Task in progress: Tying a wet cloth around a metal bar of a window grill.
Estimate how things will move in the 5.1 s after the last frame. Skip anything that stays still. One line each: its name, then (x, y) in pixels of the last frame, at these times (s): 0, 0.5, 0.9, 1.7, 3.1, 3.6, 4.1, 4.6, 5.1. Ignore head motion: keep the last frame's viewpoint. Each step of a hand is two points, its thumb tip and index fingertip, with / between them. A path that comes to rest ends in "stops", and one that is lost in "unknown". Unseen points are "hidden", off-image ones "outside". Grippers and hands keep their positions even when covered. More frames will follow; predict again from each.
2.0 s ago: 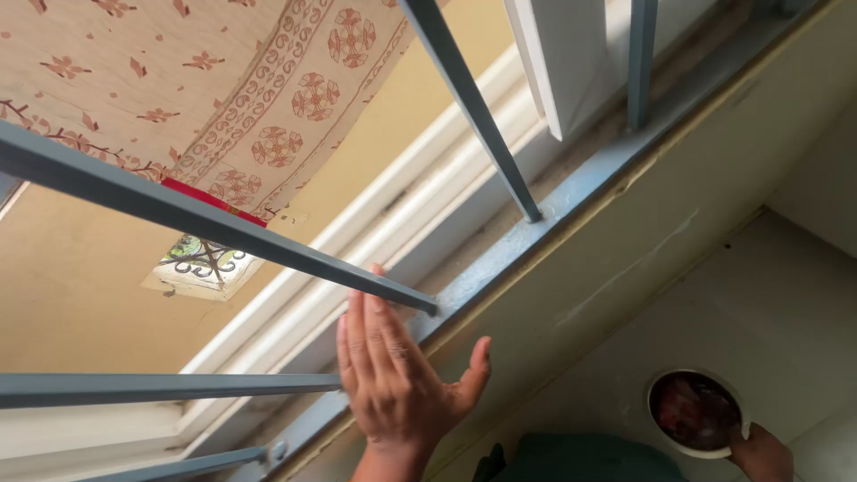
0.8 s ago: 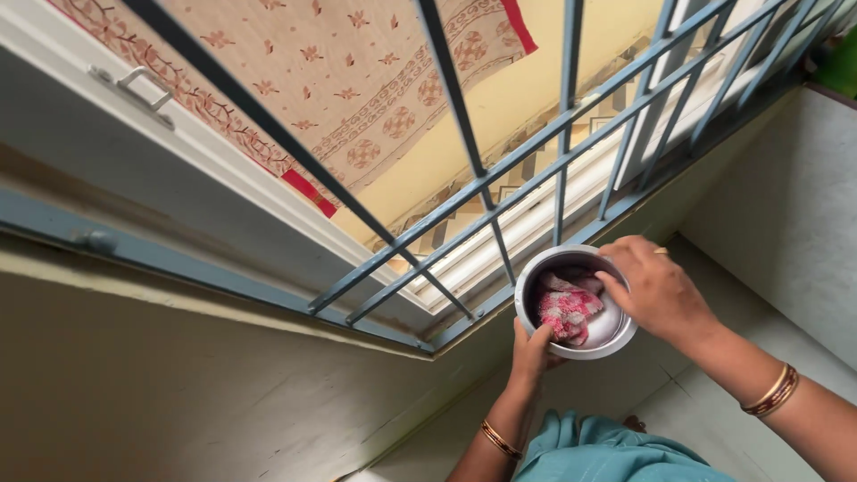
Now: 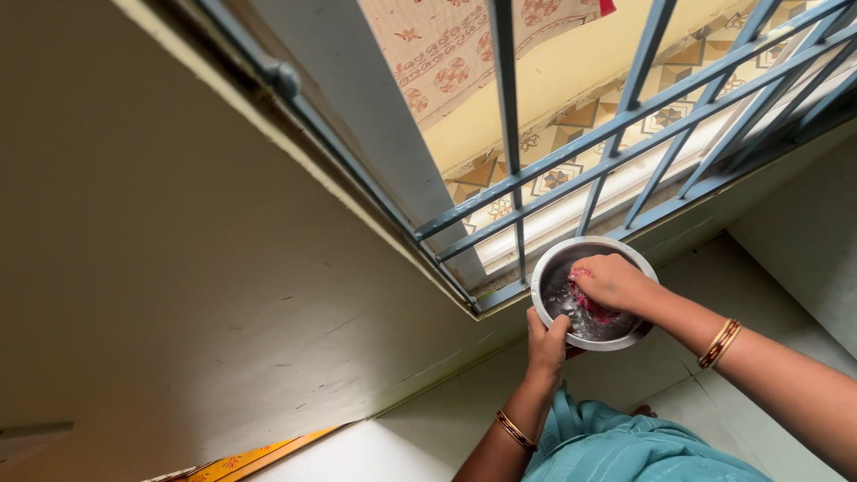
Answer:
round steel bowl: (593, 293) (586, 317) (576, 322) (588, 315) (576, 301) (568, 313) (582, 315) (568, 308) (570, 308)
pink patterned cloth: (589, 295) (579, 301) (568, 310) hidden hidden (560, 314) (585, 310) (564, 302) (542, 293)
left hand: (566, 319)/(557, 306) (558, 343)/(551, 332) (552, 351)/(543, 340) (568, 345)/(555, 331) (555, 334)/(539, 320) (540, 339)/(528, 323) (557, 344)/(545, 328) (544, 339)/(535, 322) (544, 337)/(533, 317)
right hand: (578, 281)/(574, 280) (562, 319)/(569, 308) (556, 324)/(552, 315) (553, 309)/(575, 319) (536, 308)/(557, 310) (551, 308)/(547, 294) (565, 321)/(562, 313) (531, 288)/(552, 292) (530, 287)/(543, 286)

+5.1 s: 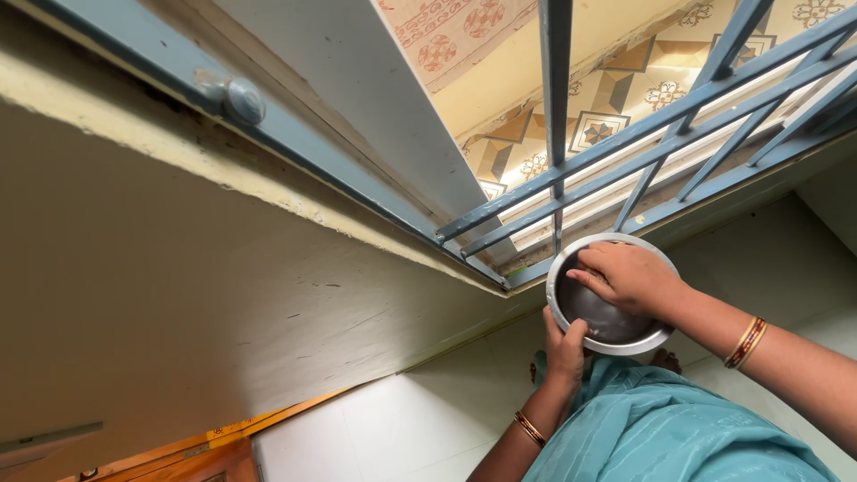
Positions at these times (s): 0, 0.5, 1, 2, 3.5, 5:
round steel bowl: (612, 295) (566, 320) (543, 348) (545, 351) (547, 347) outside
pink patterned cloth: (581, 277) (558, 266) (516, 287) (512, 272) (549, 259) (569, 316)
left hand: (581, 323)/(569, 300) (540, 349)/(535, 329) (521, 374)/(520, 360) (518, 376)/(521, 365) (518, 378)/(512, 352) outside
right hand: (575, 273)/(587, 272) (561, 272)/(547, 253) (519, 270)/(509, 253) (523, 284)/(529, 283) (574, 280)/(565, 258) outside

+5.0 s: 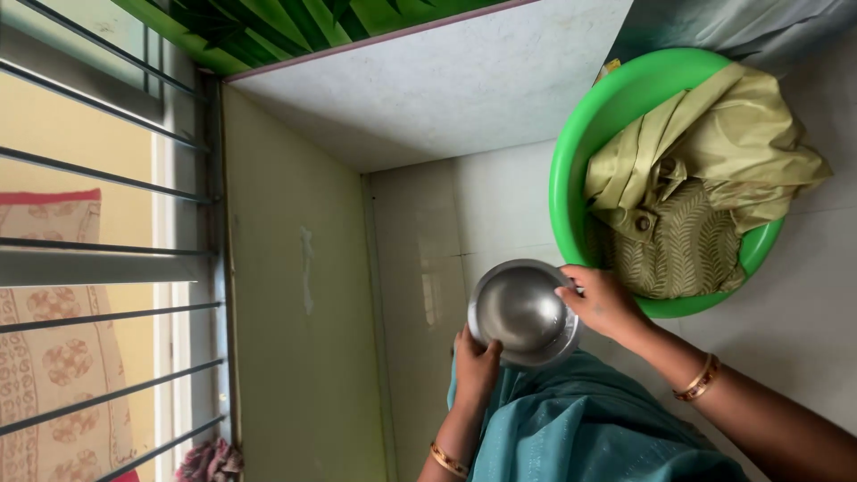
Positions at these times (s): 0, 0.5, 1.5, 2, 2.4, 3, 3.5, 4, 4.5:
round steel bowl: (525, 312) (647, 290) (669, 264) (665, 263) (671, 277) hidden hidden hidden hidden
left hand: (498, 340)/(482, 318) (599, 292)/(589, 267) (654, 291)/(635, 263) (649, 293)/(638, 264) (656, 312)/(648, 270) (614, 459)/(565, 405) (444, 480)/(373, 459) (291, 468)/outside (198, 473)/outside
right hand: (559, 292)/(562, 276) (672, 304)/(690, 287) (691, 291)/(700, 268) (686, 303)/(687, 271) (688, 323)/(681, 296) (652, 411)/(634, 373) (451, 437)/(419, 394) (278, 468)/(219, 445) (193, 450)/(157, 442)

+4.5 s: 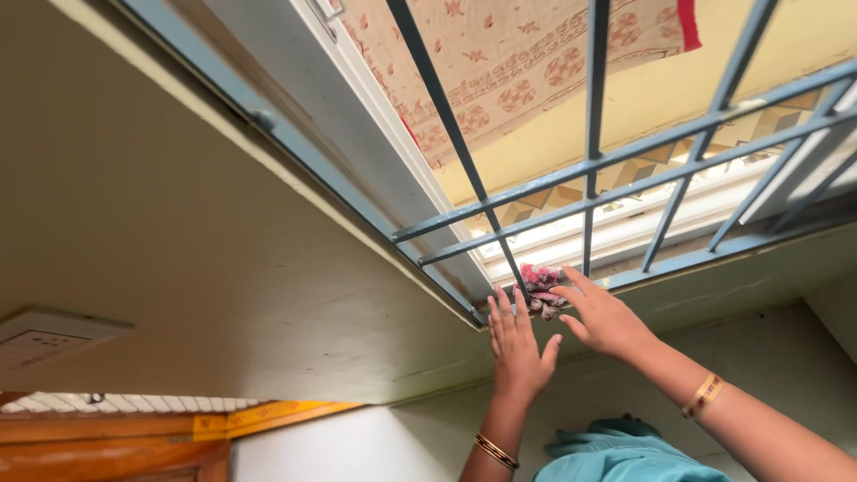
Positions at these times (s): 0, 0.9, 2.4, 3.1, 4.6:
pink patterned cloth: (542, 289) (518, 261) (539, 271) (521, 206) (499, 197)
left hand: (559, 337)/(514, 289) (520, 293)/(515, 259) (529, 272)/(528, 257) (510, 206)/(503, 188) (486, 210)/(486, 192)
right hand: (564, 321)/(556, 290) (529, 286)/(522, 267) (547, 270)/(540, 256) (512, 206)/(520, 187) (507, 214)/(495, 198)

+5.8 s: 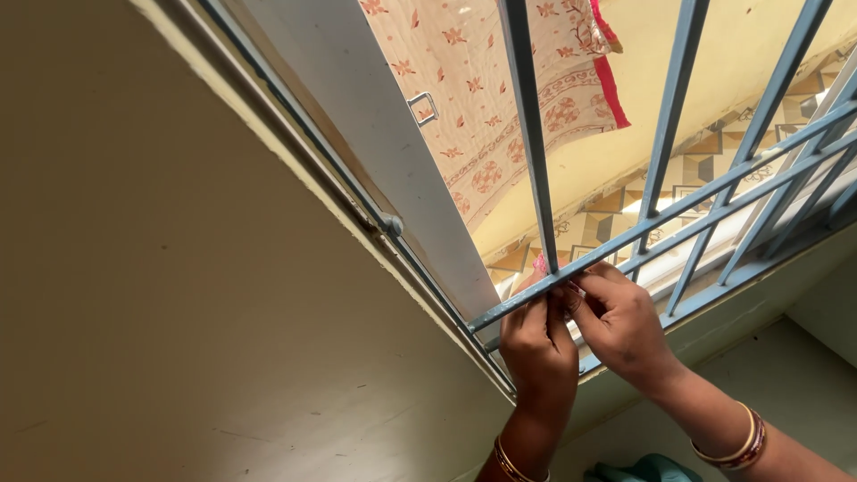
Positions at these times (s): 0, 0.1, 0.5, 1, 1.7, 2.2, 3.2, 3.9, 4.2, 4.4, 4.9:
pink patterned cloth: (553, 285) (555, 284) (547, 293) (570, 264) (601, 258) (640, 249) (647, 230) (669, 222) (650, 234) (651, 205) (621, 218)
left hand: (555, 296)/(543, 266) (555, 301)/(551, 282) (561, 329)/(563, 312) (565, 301)/(570, 273) (612, 272)/(611, 263) (608, 229)/(605, 228) (648, 253)/(638, 241) (652, 253)/(652, 239) (625, 255)/(624, 243) (636, 232)/(628, 230) (614, 241)/(609, 232)
right hand: (564, 293)/(562, 285) (572, 288)/(565, 282) (588, 322)/(587, 308) (592, 274)/(587, 259) (644, 266)/(652, 246) (646, 233)/(647, 214) (650, 253)/(651, 235) (696, 222)/(694, 194) (680, 242)/(676, 220) (646, 220)/(630, 214) (620, 234)/(608, 237)

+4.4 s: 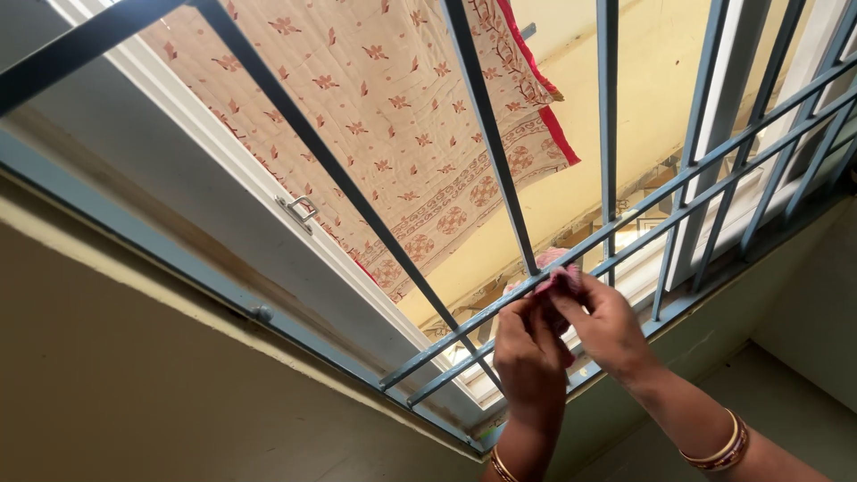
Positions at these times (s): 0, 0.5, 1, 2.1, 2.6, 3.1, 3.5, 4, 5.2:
pink patterned cloth: (557, 278) (533, 290) (555, 308) (469, 338) (437, 375) (441, 352) (433, 373) (399, 389) (396, 270)
left hand: (539, 308)/(535, 304) (523, 316)/(519, 306) (546, 332)/(543, 316) (470, 373)/(452, 351) (430, 394)/(404, 373) (438, 373)/(431, 367) (443, 407)/(430, 380) (388, 422)/(384, 409) (395, 307)/(375, 279)
right hand: (556, 292)/(545, 284) (538, 303)/(529, 305) (568, 323)/(570, 302) (486, 335)/(489, 316) (467, 367)/(469, 331) (442, 354)/(447, 344) (461, 393)/(452, 373) (420, 426)/(404, 388) (397, 278)/(382, 250)

